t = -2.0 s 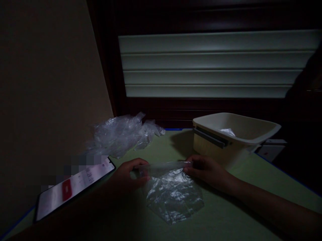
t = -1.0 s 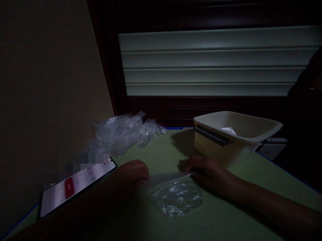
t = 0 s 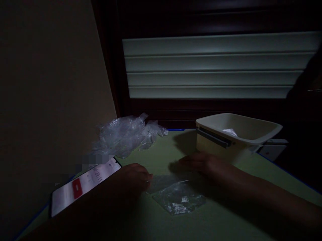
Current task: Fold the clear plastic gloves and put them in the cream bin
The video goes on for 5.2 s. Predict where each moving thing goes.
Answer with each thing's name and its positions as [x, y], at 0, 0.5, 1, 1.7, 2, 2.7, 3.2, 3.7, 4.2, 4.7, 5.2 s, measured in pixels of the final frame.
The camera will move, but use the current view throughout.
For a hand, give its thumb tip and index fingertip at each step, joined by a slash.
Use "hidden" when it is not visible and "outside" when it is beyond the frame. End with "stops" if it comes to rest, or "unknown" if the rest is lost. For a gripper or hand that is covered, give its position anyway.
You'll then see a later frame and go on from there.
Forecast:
clear plastic glove: [176, 194] [168, 193] [174, 192] [176, 187] [176, 191] [179, 197] [180, 199] [171, 200] [179, 194] [183, 173] [171, 182]
left hand: [143, 186]/[148, 191] [145, 185]/[150, 189] [142, 183]/[150, 189] [156, 188]/[158, 171] unknown
right hand: [194, 174]/[175, 171] [184, 213]/[169, 181] [194, 173]/[189, 174] [196, 171]/[197, 175] [192, 184]/[188, 164] [203, 189]/[197, 193] [210, 194]/[190, 181] outside/[169, 204] [197, 210]/[183, 178] [166, 215]/[161, 175] [178, 209]/[171, 177]

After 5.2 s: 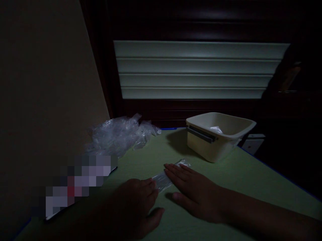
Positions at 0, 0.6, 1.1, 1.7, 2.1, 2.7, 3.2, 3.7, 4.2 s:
clear plastic glove: [165, 177] [170, 174] [166, 186] [167, 187] [165, 180] [165, 179] [164, 175] [162, 178] [161, 179]
right hand: [171, 200]/[165, 173] [190, 181]/[187, 162] [175, 192]/[162, 192] [177, 197]/[171, 199] [184, 195]/[172, 194] [176, 193]/[172, 199] [172, 182]/[175, 189] [170, 185]/[169, 176] [170, 185]/[169, 187]

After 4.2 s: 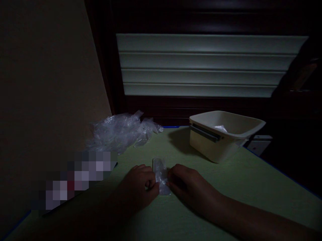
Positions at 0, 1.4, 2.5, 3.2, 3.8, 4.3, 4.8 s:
clear plastic glove: [161, 177] [164, 175] [166, 174] [167, 179] [162, 187] [163, 188] [165, 193]
left hand: [154, 183]/[150, 191] [158, 183]/[165, 178] [157, 193]/[170, 176] [158, 185]/[167, 181] [154, 181]/[162, 168] [158, 183]/[157, 184] [162, 184]/[162, 180]
right hand: [171, 184]/[169, 186] [175, 185]/[163, 181] [176, 188]/[170, 188] [175, 188]/[170, 187] [173, 183]/[169, 183] [173, 186]/[167, 176] [169, 191]/[166, 192]

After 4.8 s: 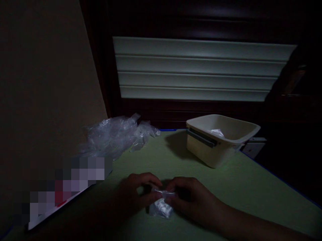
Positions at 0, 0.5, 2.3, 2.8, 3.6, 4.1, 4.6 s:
clear plastic glove: [162, 203] [161, 185] [220, 135] hidden hidden hidden hidden
left hand: [158, 192]/[159, 187] [155, 183]/[153, 189] unknown
right hand: [166, 200]/[163, 201] [165, 181]/[172, 187] [218, 133]/[217, 130] [218, 136]/[217, 135] [172, 113]/[171, 117] [143, 149]/[142, 144] [145, 144]/[146, 139]

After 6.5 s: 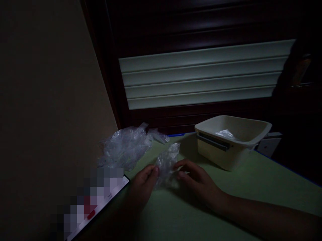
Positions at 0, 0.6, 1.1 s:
clear plastic glove: [166, 165] [166, 177] [166, 179]
right hand: [177, 174]/[175, 172] [177, 172]/[176, 175] [182, 168]/[181, 171]

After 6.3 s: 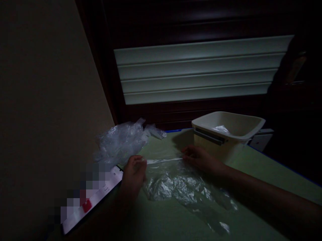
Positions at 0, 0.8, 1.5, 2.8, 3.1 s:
clear plastic glove: [182, 186] [178, 179] [165, 170] [173, 178] [175, 175]
right hand: [183, 157]/[182, 155] [184, 155]/[180, 150] [172, 179]/[170, 182] [176, 172]/[174, 159] [191, 165]/[189, 157]

